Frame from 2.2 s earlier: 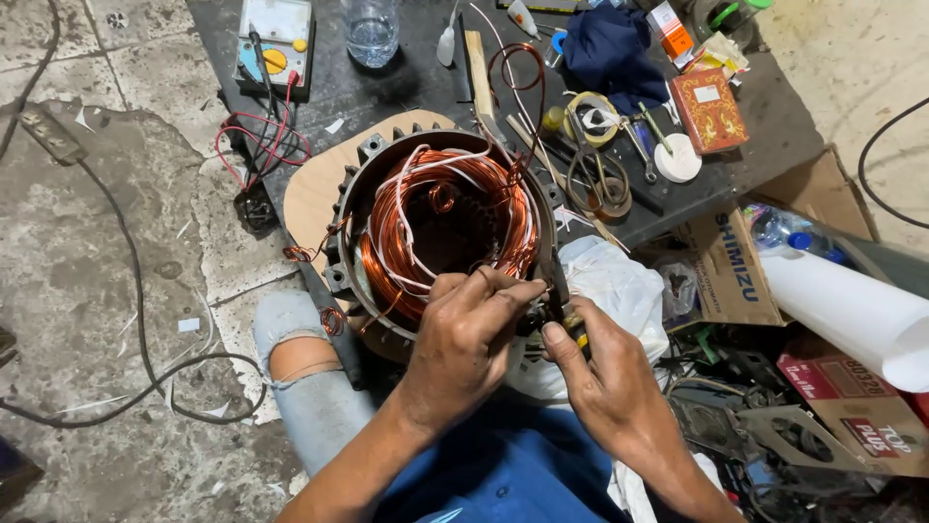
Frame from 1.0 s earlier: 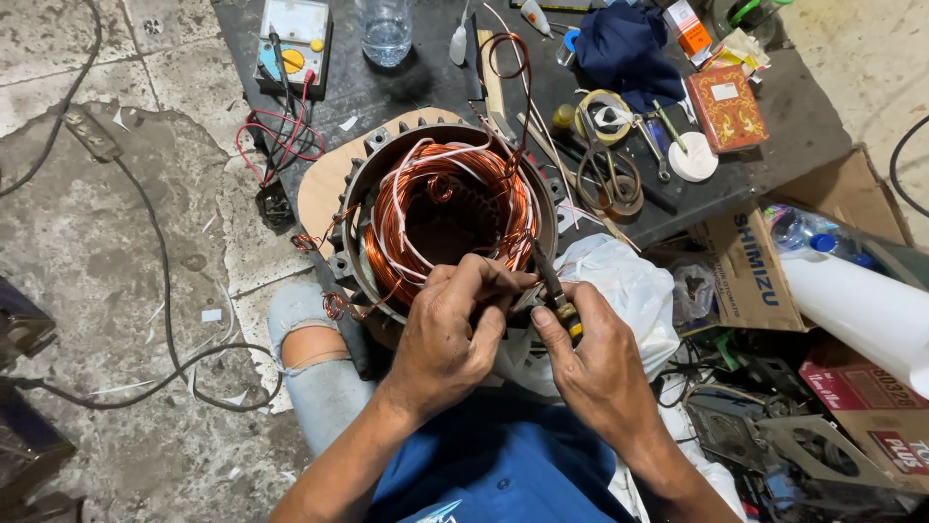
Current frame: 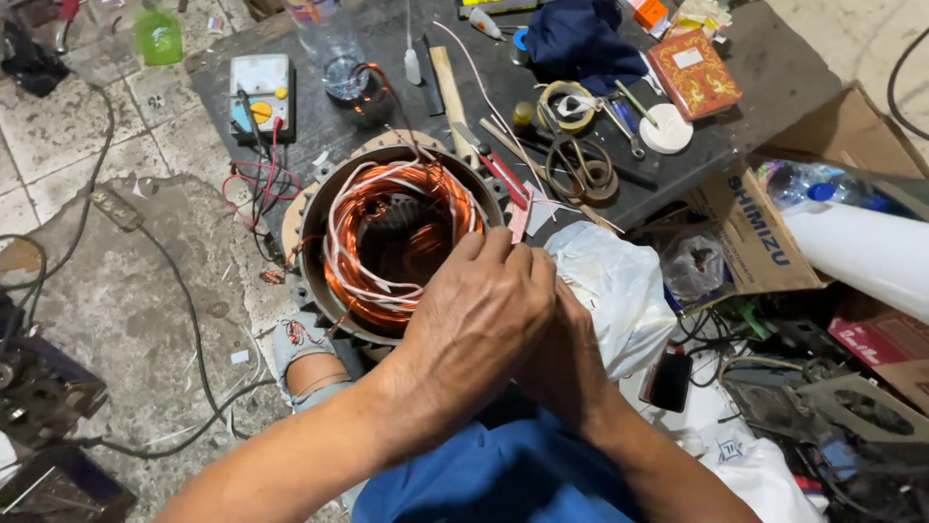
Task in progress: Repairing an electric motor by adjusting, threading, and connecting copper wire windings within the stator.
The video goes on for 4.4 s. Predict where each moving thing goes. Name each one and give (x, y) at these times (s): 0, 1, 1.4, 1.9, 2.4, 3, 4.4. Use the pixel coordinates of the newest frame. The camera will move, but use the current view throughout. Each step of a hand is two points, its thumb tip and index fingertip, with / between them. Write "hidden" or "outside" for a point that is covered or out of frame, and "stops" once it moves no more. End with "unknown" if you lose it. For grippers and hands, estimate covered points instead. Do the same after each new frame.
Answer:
yellow-handled pliers: hidden hidden hidden hidden hidden (576, 275) (758, 138)
left hand: (531, 275)/(524, 283) (538, 279)/(533, 298) (544, 280)/(537, 297) (548, 265)/(540, 293) (537, 239)/(543, 264) (575, 250)/(572, 240) unknown
right hand: (501, 298)/(515, 286) (519, 295)/(519, 287) (515, 278)/(513, 286) (503, 282)/(500, 284) (537, 279)/(527, 273) (595, 279)/(583, 257) (739, 139)/(735, 140)

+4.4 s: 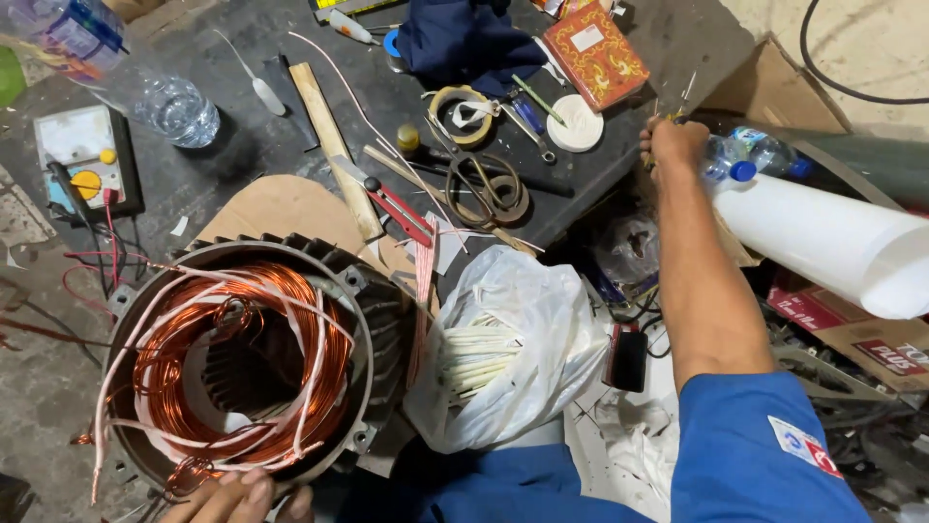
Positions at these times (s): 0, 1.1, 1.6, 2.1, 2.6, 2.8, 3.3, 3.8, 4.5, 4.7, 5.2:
yellow-handled pliers: (672, 122) (444, 342) (362, 390) (386, 388) (380, 479) (414, 420) (353, 405) (363, 407) (404, 414) (404, 409) (464, 292)
right hand: (654, 125)/(649, 127) (445, 310)/(446, 280) (373, 309)/(363, 291) (400, 335)/(416, 321) (401, 471)/(427, 482) (424, 421)/(424, 403) (369, 320)/(369, 314) (373, 351)/(397, 323) (407, 397)/(428, 376) (408, 388)/(424, 369) (460, 295)/(475, 270)

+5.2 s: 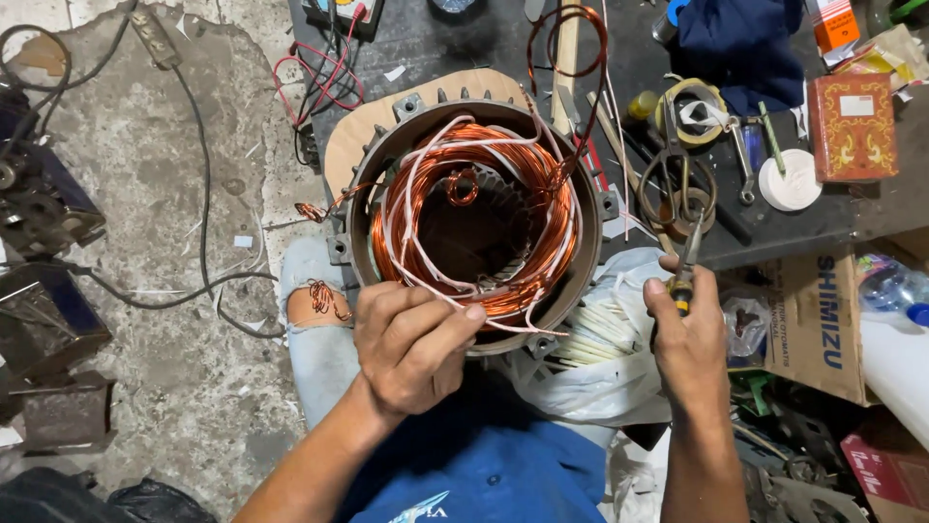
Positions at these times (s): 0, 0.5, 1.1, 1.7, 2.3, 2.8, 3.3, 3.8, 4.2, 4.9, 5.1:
yellow-handled pliers: (684, 276) (638, 222) (626, 186) stops
left hand: (472, 330)/(480, 311) (466, 313)/(479, 308) (469, 313)/(480, 303) (460, 324)/(466, 315) (464, 344)/(480, 319) (467, 344)/(488, 321) (462, 340)/(490, 317) (405, 346)/(404, 336) (421, 318)/(442, 288) (518, 317)/(526, 303) (517, 305)/(515, 308)
right hand: (654, 277)/(666, 262) (616, 230)/(650, 202) (619, 247)/(634, 221) (615, 293)/(622, 302) (561, 331)/(531, 325) (542, 344)/(525, 329) (539, 334)/(520, 321) (533, 322)/(522, 298) (555, 315)/(522, 306) (549, 318)/(549, 302) (549, 308)/(551, 288)

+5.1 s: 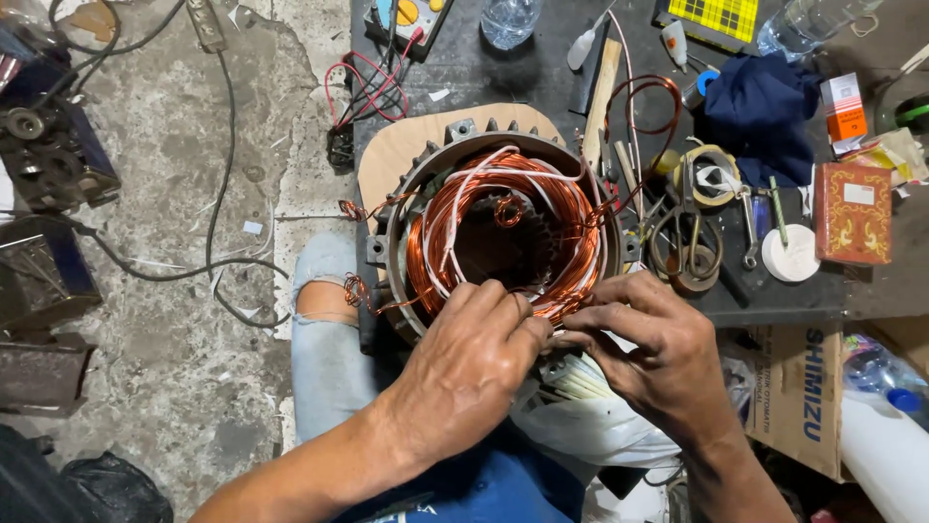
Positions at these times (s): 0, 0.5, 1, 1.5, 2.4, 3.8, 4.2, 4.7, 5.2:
copper wire lead with tangled end: (357, 291) (357, 291) (357, 291) hidden hidden (357, 321) (363, 336) (362, 328) (356, 336)
left hand: (535, 329)/(532, 331) (539, 336)/(544, 322) (530, 351)/(542, 334) (433, 327)/(427, 307) (412, 345)/(400, 325) (384, 325)/(387, 306) (379, 338)/(376, 331) (401, 340)/(359, 271) (422, 318)/(416, 324)
right hand: (561, 337)/(567, 318) (584, 323)/(574, 315) (571, 389)/(564, 370) (551, 367)/(583, 337) (543, 365)/(578, 334) (576, 359)/(592, 330) (574, 358)/(591, 330) (590, 359)/(593, 328) (583, 359)/(591, 327)

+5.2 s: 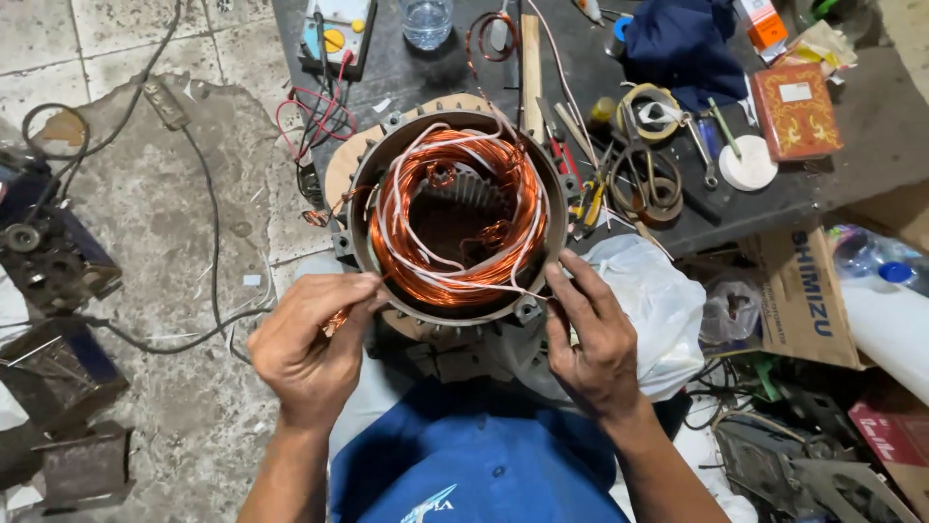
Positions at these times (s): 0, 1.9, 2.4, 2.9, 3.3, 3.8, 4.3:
long thin wooden stick: (607, 180) (607, 180) (607, 180) (607, 180) (569, 124) (570, 94) (572, 45)
copper wire lead with tangled end: (335, 320) (302, 410) (274, 385) (245, 358) (337, 341) (382, 236) (388, 238)
left hand: (385, 286)/(378, 290) (230, 471)/(210, 491) unknown
right hand: (551, 296)/(547, 264) (696, 263)/(692, 255) (642, 212)/(641, 205) (612, 167)/(610, 159) (588, 154)/(583, 157) (575, 151)/(588, 146) (584, 71)/(584, 73)

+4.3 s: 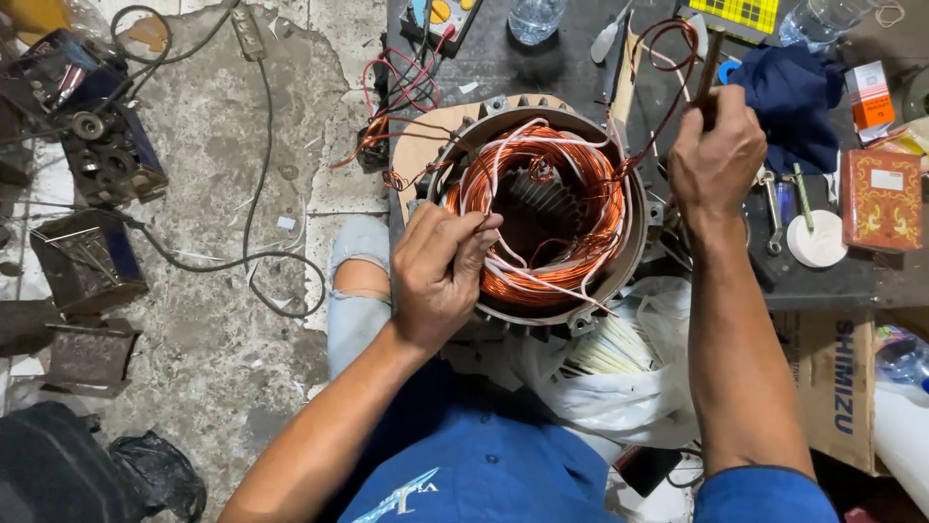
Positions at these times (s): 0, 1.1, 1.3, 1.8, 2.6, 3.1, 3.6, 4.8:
long thin wooden stick: (708, 80) (665, 293) (617, 343) (730, 316) outside outside (888, 503) (777, 289)
copper wire lead with tangled end: (486, 225) (529, 308) (588, 250) (638, 268) (628, 288) (643, 285) (751, 320) (621, 185)
left hand: (492, 232)/(491, 219) (531, 318)/(512, 301) (571, 269)/(580, 242) (623, 277)/(638, 283) (622, 288)/(636, 268) (625, 292)/(639, 256) (638, 304)/(622, 206) (626, 196)/(607, 198)
right hand: (702, 108)/(701, 110) (636, 273)/(651, 231) (613, 250)/(604, 237) (655, 265)/(649, 287) (724, 360)/(739, 342) (718, 339)/(736, 324) (774, 354)/(752, 401) (553, 276)/(595, 261)

